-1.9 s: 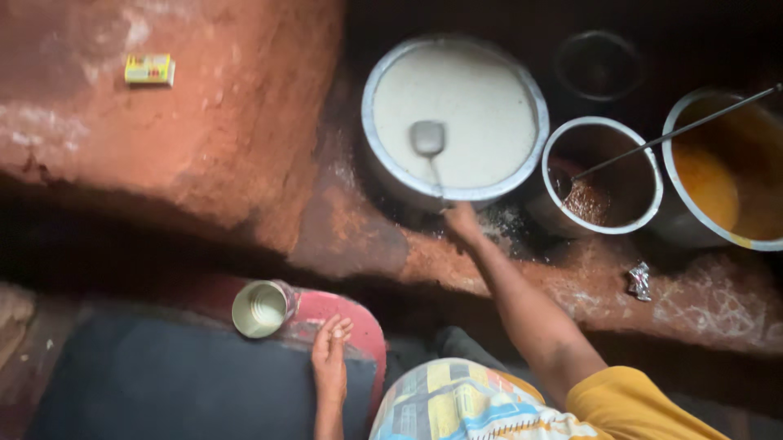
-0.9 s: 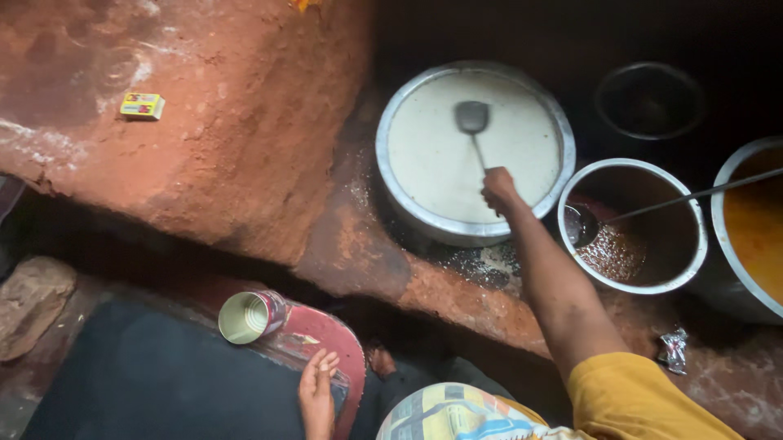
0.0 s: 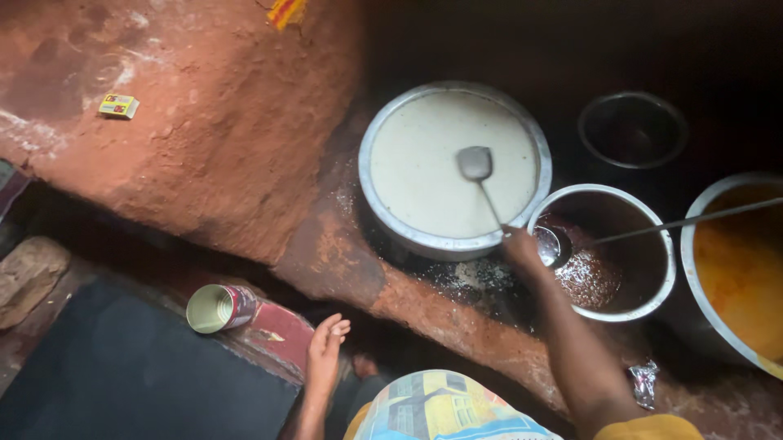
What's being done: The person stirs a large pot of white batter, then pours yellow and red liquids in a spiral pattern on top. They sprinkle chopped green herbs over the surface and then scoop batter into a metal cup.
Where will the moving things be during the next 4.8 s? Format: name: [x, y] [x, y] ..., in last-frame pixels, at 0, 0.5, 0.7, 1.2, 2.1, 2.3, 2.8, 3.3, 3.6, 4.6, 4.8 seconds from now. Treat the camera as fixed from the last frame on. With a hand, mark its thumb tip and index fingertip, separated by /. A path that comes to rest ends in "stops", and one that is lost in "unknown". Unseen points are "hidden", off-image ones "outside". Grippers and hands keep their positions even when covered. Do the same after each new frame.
long-handled metal spatula: [486, 194] [482, 195] [487, 195] [495, 217] outside outside outside outside outside hidden hidden
left hand: [336, 330]/[339, 318] [314, 322]/[318, 311] [313, 314]/[318, 303] [373, 299]/[380, 292] outside outside outside outside outside outside outside
right hand: [501, 234]/[500, 225] [476, 256]/[478, 264] [478, 258]/[477, 265] [486, 283]/[466, 296] outside outside outside outside outside outside outside

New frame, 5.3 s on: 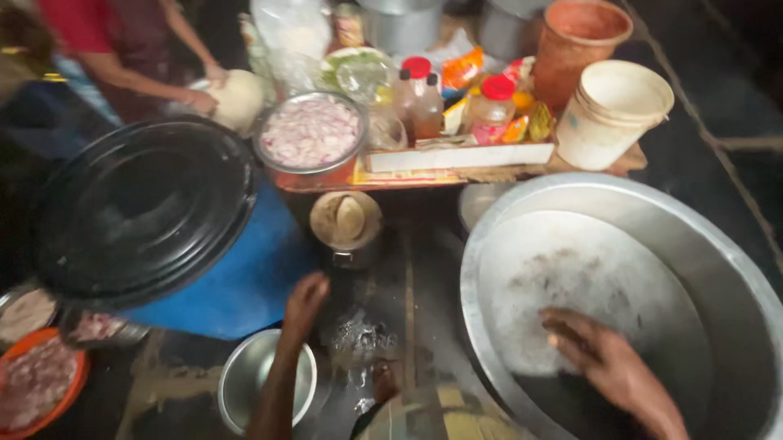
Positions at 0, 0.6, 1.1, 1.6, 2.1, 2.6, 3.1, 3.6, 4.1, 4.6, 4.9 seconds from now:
plastic bottle of yellow-orange liquid: [428, 112] [428, 112] [429, 103] [543, 186] [538, 251] [530, 354] outside outside outside outside outside
plastic bottle of red liquid: [403, 104] [403, 104] [406, 103] [423, 62] [474, 248] [527, 323] [553, 331] [546, 371] [570, 392] outside outside
left hand: [326, 287]/[322, 277] [411, 99]/[398, 74] [419, 91]/[415, 78] [448, 59]/[451, 42] [523, 285]/[583, 317] [542, 362]/[580, 382] [566, 391]/[594, 421] outside outside outside outside
right hand: [548, 348]/[541, 322] [440, 101]/[440, 68] [434, 87]/[443, 81] [581, 180]/[587, 194] [664, 353]/[689, 380] [552, 337]/[585, 361] outside outside outside outside outside

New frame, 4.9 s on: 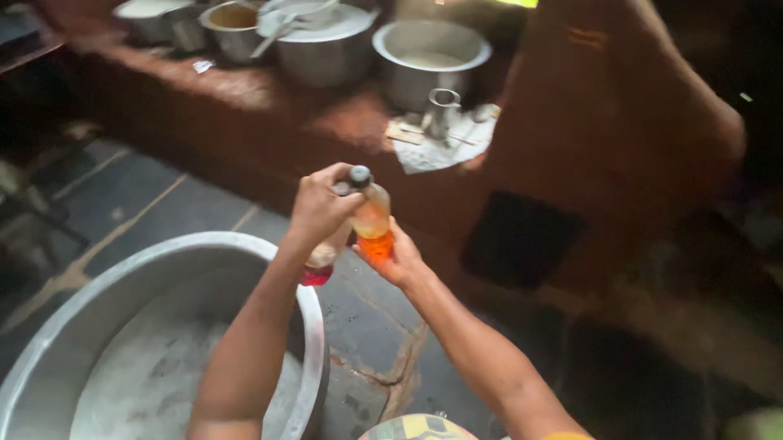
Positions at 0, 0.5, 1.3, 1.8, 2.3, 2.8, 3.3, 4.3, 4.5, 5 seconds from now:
plastic bottle of yellow-orange liquid: [371, 218] [357, 160] [288, 113] [187, 61] [134, 28] outside outside outside outside outside
plastic bottle of red liquid: [324, 247] [317, 177] [262, 86] [151, 52] [104, 18] outside outside outside stops
left hand: [365, 190]/[362, 171] [347, 126]/[341, 113] [272, 77]/[266, 74] [178, 46]/[171, 38] [120, 14]/[118, 6] outside outside outside outside outside
right hand: [391, 214]/[369, 216] [373, 171]/[356, 176] [303, 131]/[296, 138] [198, 75]/[192, 76] [155, 35]/[138, 39] outside outside outside outside outside

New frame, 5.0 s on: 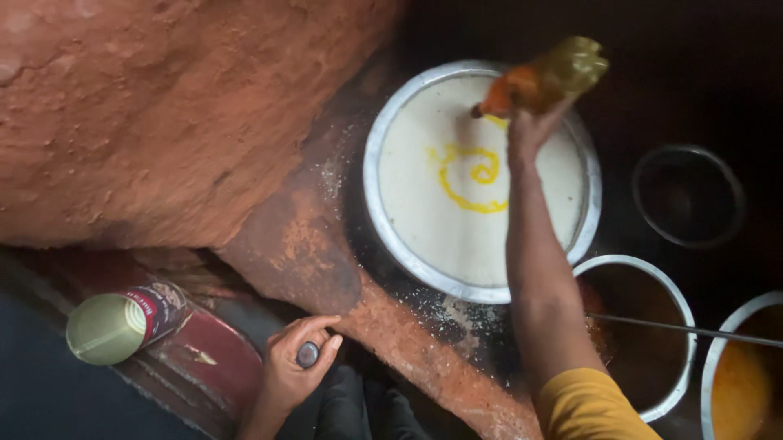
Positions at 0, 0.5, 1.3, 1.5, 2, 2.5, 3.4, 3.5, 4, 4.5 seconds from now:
plastic bottle of yellow-orange liquid: [540, 83] [523, 232] [593, 49] [531, 38] [437, 119] [517, 247] [664, 153] [658, 129] [624, 164] [517, 167]
plastic bottle of red liquid: [307, 356] [298, 371] [283, 376] [279, 383] [269, 406] [294, 433] [332, 397] [331, 389] [441, 261] [455, 233]
left hand: [337, 338]/[334, 320] [330, 349]/[325, 332] [317, 357]/[314, 333] [310, 365]/[306, 341] [305, 380]/[299, 358] [330, 408]/[326, 387] [365, 380]/[366, 354] [365, 372]/[366, 345] [479, 267]/[470, 244] [547, 180]/[540, 138]
right hand: [514, 89]/[574, 75] [495, 241]/[523, 222] [573, 66]/[626, 46] [524, 43]/[573, 22] [413, 136]/[453, 110] [490, 254]/[524, 240] [632, 156]/[705, 152] [634, 132]/[693, 128] [671, 170]/[636, 161] [538, 171]/[482, 181]

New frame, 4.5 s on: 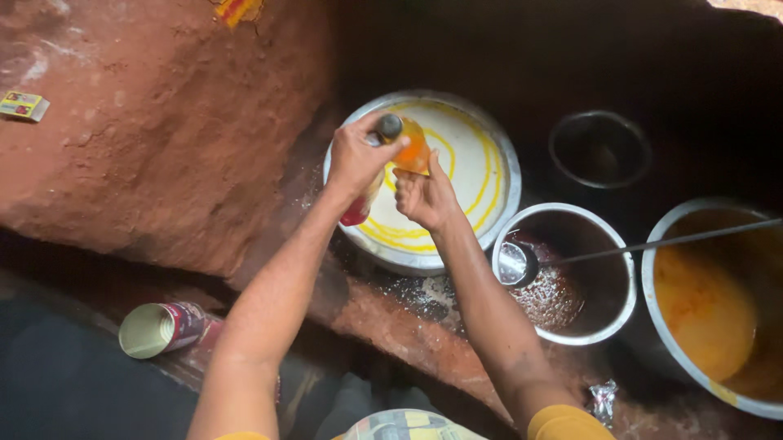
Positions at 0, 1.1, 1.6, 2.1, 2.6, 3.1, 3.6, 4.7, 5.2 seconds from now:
plastic bottle of yellow-orange liquid: [407, 147] [320, 145] [297, 177] [302, 172] [305, 165] [297, 169] [296, 160] [259, 178] [293, 176]
plastic bottle of red liquid: [362, 193] [497, 161] [461, 126] [470, 108] [471, 164] [425, 97] [490, 176] [386, 180] [504, 211]
left hand: [408, 141]/[396, 117] [328, 131]/[314, 118] [301, 167]/[291, 157] [307, 164]/[296, 153] [311, 157]/[299, 145] [302, 163]/[292, 151] [298, 155]/[289, 142] [259, 173]/[244, 159] [288, 171]/[275, 156]
right hand: [440, 152]/[400, 169] [490, 155]/[503, 151] [442, 141]/[478, 110] [454, 119]/[495, 90] [458, 177]/[478, 150] [414, 110]/[445, 78] [476, 188]/[503, 162] [372, 195]/[388, 173] [487, 216]/[512, 199]

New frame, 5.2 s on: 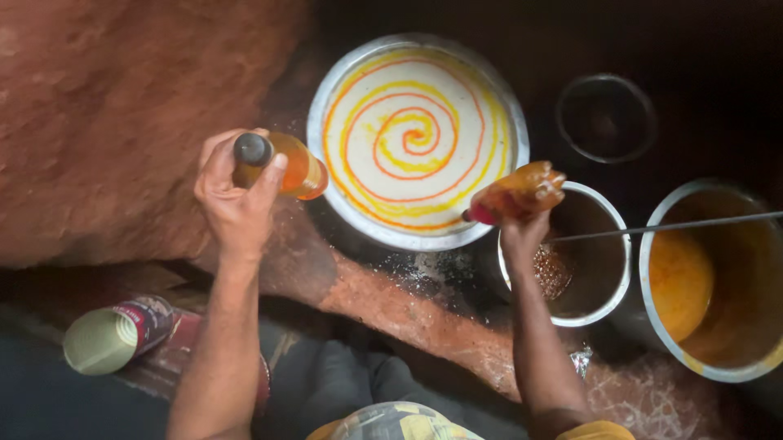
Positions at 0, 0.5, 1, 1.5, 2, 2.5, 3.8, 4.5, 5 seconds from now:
plastic bottle of yellow-orange liquid: [286, 165] [292, 159] [248, 183] [277, 201] [398, 210] [556, 410] outside outside outside
plastic bottle of red liquid: [515, 196] [555, 87] [439, 19] [470, 79] [566, 242] outside outside outside outside
left hand: [280, 159]/[261, 138] [283, 163]/[265, 138] [240, 204]/[220, 181] [272, 200]/[256, 174] [408, 189]/[409, 172] [580, 432]/[577, 418] outside outside outside
right hand: [497, 200]/[525, 182] [531, 96]/[585, 75] [431, 19]/[441, 0] [470, 67]/[473, 61] [602, 239]/[590, 220] outside/[562, 433] outside outside outside

